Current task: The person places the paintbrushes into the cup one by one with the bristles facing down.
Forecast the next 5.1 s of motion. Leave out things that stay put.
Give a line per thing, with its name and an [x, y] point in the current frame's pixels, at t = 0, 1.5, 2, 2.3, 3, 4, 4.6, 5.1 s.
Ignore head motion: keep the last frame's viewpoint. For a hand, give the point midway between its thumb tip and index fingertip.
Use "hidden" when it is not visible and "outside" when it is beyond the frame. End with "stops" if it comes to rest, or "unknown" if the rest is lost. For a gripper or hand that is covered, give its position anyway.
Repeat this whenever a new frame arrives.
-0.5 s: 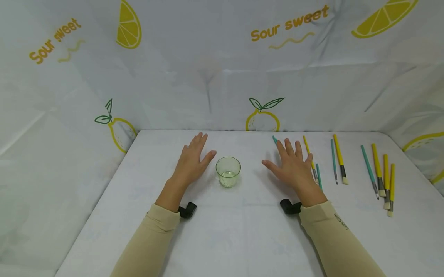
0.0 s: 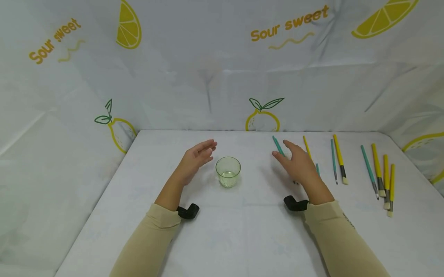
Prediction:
thin teal paintbrush: [318, 169] [318, 169] [317, 191] [318, 187] [319, 178] [267, 142] [242, 141] [232, 151]
left hand: [218, 146] [228, 166] [229, 166] [228, 166] [225, 160] stops
right hand: [285, 146] [327, 191] [329, 189] [330, 185] [327, 176] [277, 141] [249, 140] [238, 150]

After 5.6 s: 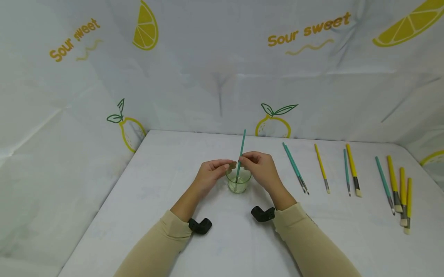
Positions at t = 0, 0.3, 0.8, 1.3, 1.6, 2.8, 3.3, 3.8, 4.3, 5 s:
thicker teal paintbrush: [293, 167] [293, 167] [293, 167] [293, 167] [293, 167] [293, 167] [294, 170] [295, 169] [290, 163] [284, 140]
right hand: [244, 158] [245, 158] [253, 154] [297, 144] [314, 149] [300, 170] [301, 171] [302, 170] [299, 165] [290, 143]

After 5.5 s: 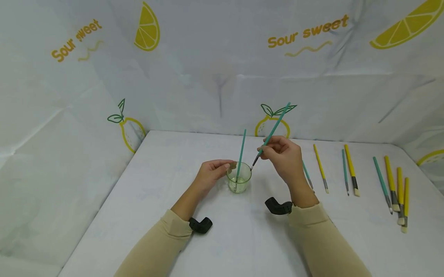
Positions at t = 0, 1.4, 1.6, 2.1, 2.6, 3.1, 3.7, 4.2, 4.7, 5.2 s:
thicker teal paintbrush: [271, 135] [243, 155] [241, 156] stops
right hand: [269, 145] [246, 161] [245, 161] [242, 162] [242, 162] [242, 162] [243, 161] [243, 162] [244, 160] [275, 147]

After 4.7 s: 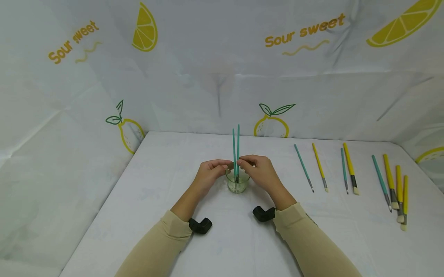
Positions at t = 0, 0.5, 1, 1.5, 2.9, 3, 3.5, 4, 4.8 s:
thin teal paintbrush: [304, 168] [304, 168] [304, 168] [305, 168] [291, 149] [289, 147] [279, 136] [257, 144] [243, 157]
right hand: [243, 160] [274, 147] [307, 149] [308, 167] [297, 147] [294, 145] [281, 141] [261, 147] [248, 160]

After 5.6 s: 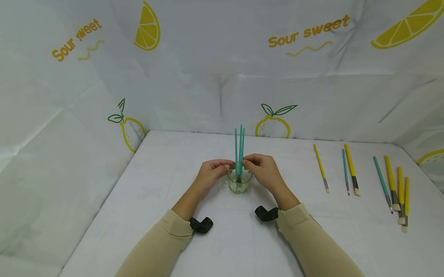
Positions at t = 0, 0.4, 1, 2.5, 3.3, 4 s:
thin yellow paintbrush: [321, 168] [321, 168] [321, 168] [320, 166] [318, 166] [315, 153]
right hand: [247, 161] [248, 161] [252, 158] [326, 170] [327, 171] [322, 160]

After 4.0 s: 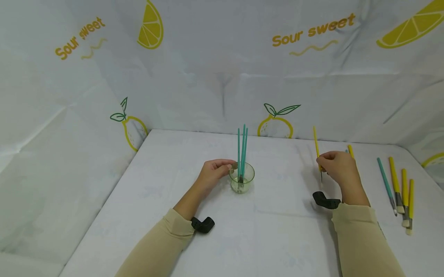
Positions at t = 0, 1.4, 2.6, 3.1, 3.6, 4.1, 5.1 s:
thin yellow paintbrush: [318, 154] [289, 135] [251, 155] [247, 157] stops
right hand: [325, 160] [287, 143] [253, 161] [251, 163] [251, 164] [254, 162] [357, 156]

